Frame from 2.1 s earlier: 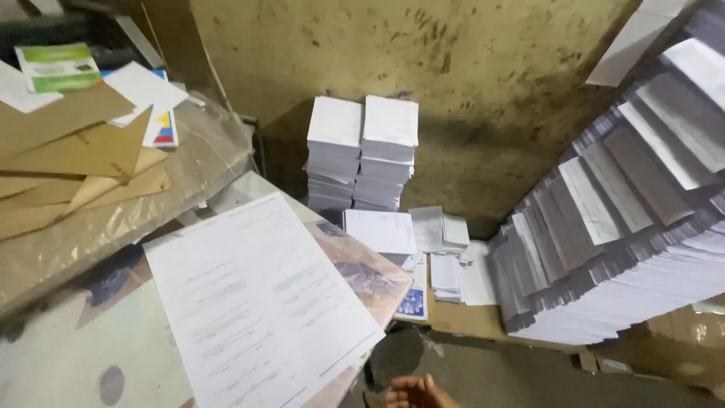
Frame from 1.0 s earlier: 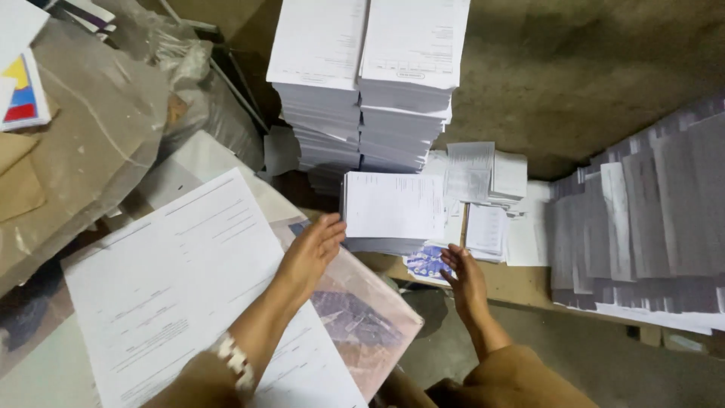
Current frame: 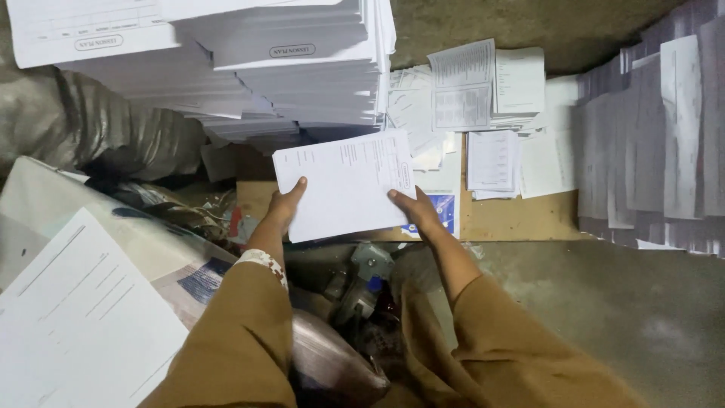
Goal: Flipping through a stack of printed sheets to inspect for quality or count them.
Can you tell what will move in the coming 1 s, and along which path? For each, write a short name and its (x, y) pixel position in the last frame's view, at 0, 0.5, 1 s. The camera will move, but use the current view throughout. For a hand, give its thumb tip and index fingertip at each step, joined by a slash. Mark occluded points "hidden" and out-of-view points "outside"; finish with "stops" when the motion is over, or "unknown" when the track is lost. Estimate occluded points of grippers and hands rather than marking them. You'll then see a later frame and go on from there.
stack of white printed forms: (346, 185) (351, 197) (362, 215)
left hand: (310, 177)/(293, 194) (318, 188)/(294, 198) (323, 198)/(295, 205)
right hand: (382, 192)/(399, 187) (389, 210)/(407, 204) (392, 231)/(415, 218)

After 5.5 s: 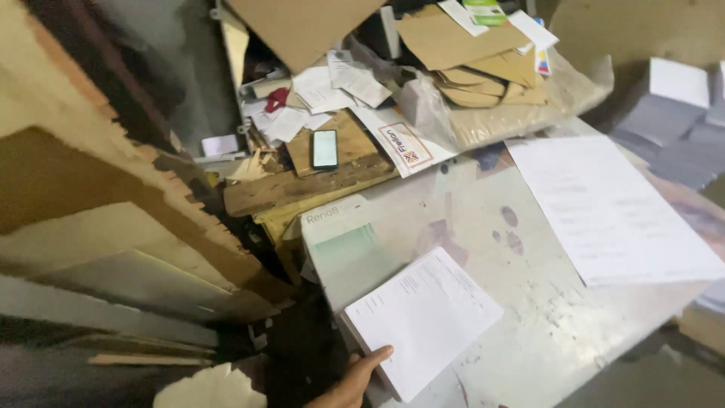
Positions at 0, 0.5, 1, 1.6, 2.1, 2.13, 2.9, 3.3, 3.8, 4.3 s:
stack of white printed forms: (423, 321) (425, 311) (425, 319) (438, 321) (416, 323) (416, 325) (404, 325) (404, 325) (406, 324) (415, 331)
left hand: (387, 347)/(378, 355) (394, 347)/(392, 359) (398, 358)/(397, 352) (402, 356)/(403, 362) (342, 379)/(354, 368) (345, 379)/(358, 367) (357, 297)/(365, 298) (380, 263)/(395, 258) (392, 267)/(409, 256) (392, 239)/(394, 210)

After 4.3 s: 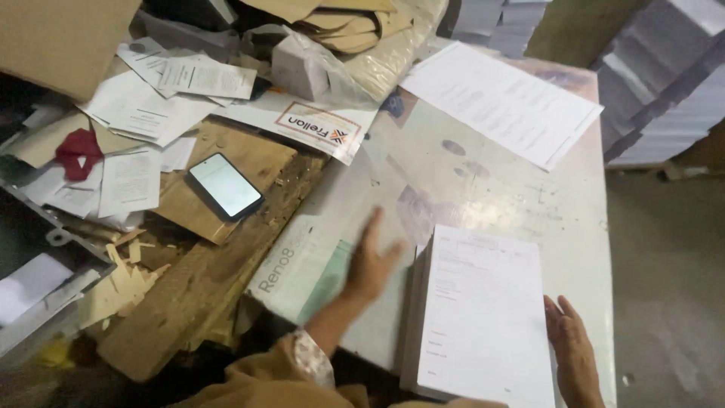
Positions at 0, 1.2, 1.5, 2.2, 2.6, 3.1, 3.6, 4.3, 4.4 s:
black smartphone: (224, 187) (226, 177) (235, 180) (262, 190) (262, 190) hidden hidden hidden hidden
left hand: (401, 244)/(378, 210) (264, 168)/(213, 140) (259, 178)/(219, 141) (518, 342)/(518, 292) (534, 307)/(535, 300) (518, 295)/(523, 290) (517, 293)/(521, 290) (518, 287)/(515, 288) (519, 285)/(514, 287)
right hand: (569, 318)/(560, 297) (544, 338)/(552, 313) (546, 338)/(553, 315) outside outside outside (546, 398)/outside (531, 400)/outside (531, 397)/outside

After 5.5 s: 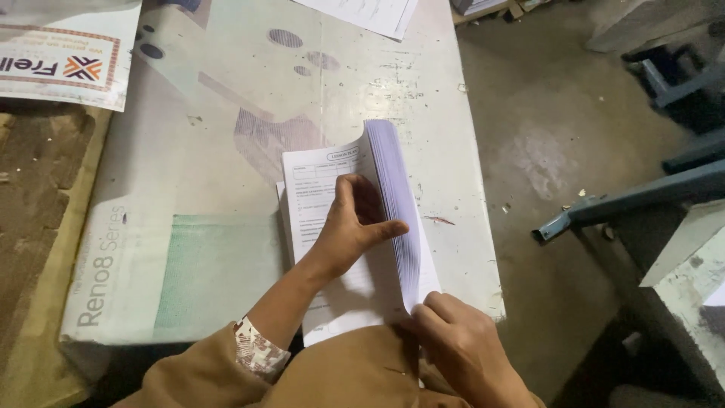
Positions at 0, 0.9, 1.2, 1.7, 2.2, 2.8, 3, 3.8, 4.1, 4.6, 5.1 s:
left hand: (405, 227)/(370, 191) (391, 225)/(361, 194) (391, 223)/(361, 195) (388, 224)/(362, 189) (383, 223)/(327, 149) (367, 218)/(383, 209) (385, 211)/(380, 213) (398, 230)/(363, 219) (396, 228)/(365, 219) (395, 223)/(366, 217) (374, 222)/(369, 183)
right hand: (426, 321)/(427, 335) (410, 322)/(428, 333) (411, 319)/(421, 331) (410, 316)/(428, 333) (417, 317)/(421, 331) (416, 315)/(448, 322) (415, 316)/(431, 325) (419, 327)/(414, 333) (423, 324)/(412, 334) (411, 318)/(423, 333) (419, 311)/(444, 320)

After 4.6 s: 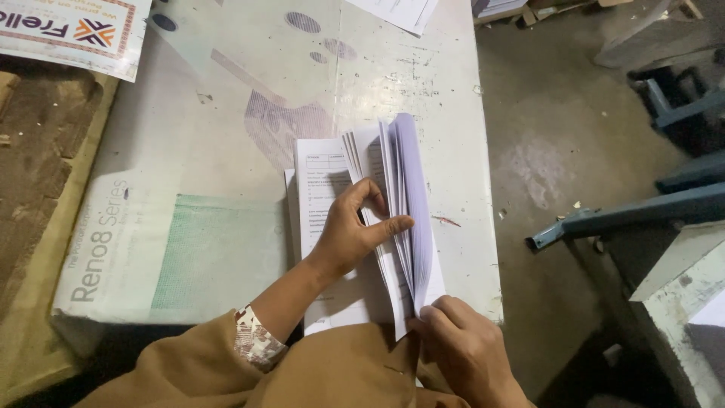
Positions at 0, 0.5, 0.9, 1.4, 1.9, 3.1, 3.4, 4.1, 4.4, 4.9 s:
left hand: (411, 220)/(380, 213) (387, 218)/(386, 178) (414, 225)/(387, 213) (415, 227)/(381, 215) (414, 223)/(382, 214) (417, 229)/(382, 219) (416, 225)/(383, 219) (413, 223)/(383, 218) (400, 220)/(379, 219) (402, 214)/(400, 212)
right hand: (418, 317)/(430, 333) (425, 311)/(449, 321) (424, 319)/(421, 331) (423, 320)/(421, 332) (422, 316)/(425, 331) (430, 323)/(421, 332) (427, 320)/(423, 332) (418, 314)/(437, 333) (421, 320)/(440, 323) (424, 315)/(433, 327)

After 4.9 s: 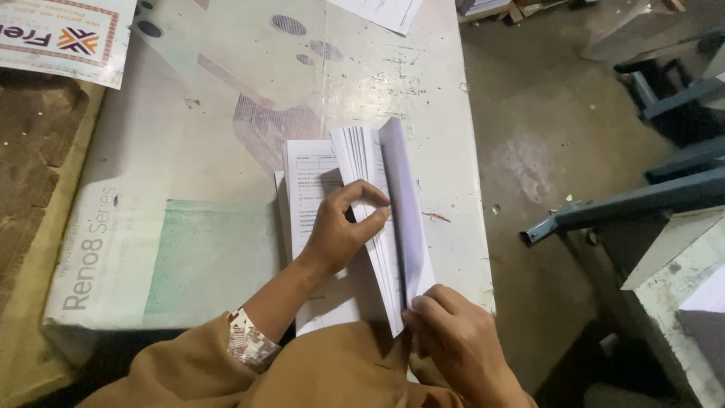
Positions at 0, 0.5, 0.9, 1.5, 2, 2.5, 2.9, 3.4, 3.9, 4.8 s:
left hand: (388, 210)/(387, 208) (404, 223)/(375, 210) (401, 220)/(374, 210) (375, 218)/(359, 203) (399, 220)/(373, 207) (400, 220)/(368, 209) (397, 217)/(369, 209) (397, 218)/(368, 209) (366, 217)/(378, 180) (397, 220)/(373, 207)
right hand: (413, 308)/(423, 319) (420, 313)/(418, 326) (415, 311)/(419, 328) (423, 314)/(444, 317) (415, 312)/(425, 329) (414, 308)/(424, 327) (409, 308)/(426, 328) (408, 308)/(422, 326) (421, 304)/(446, 315) (406, 310)/(419, 328)

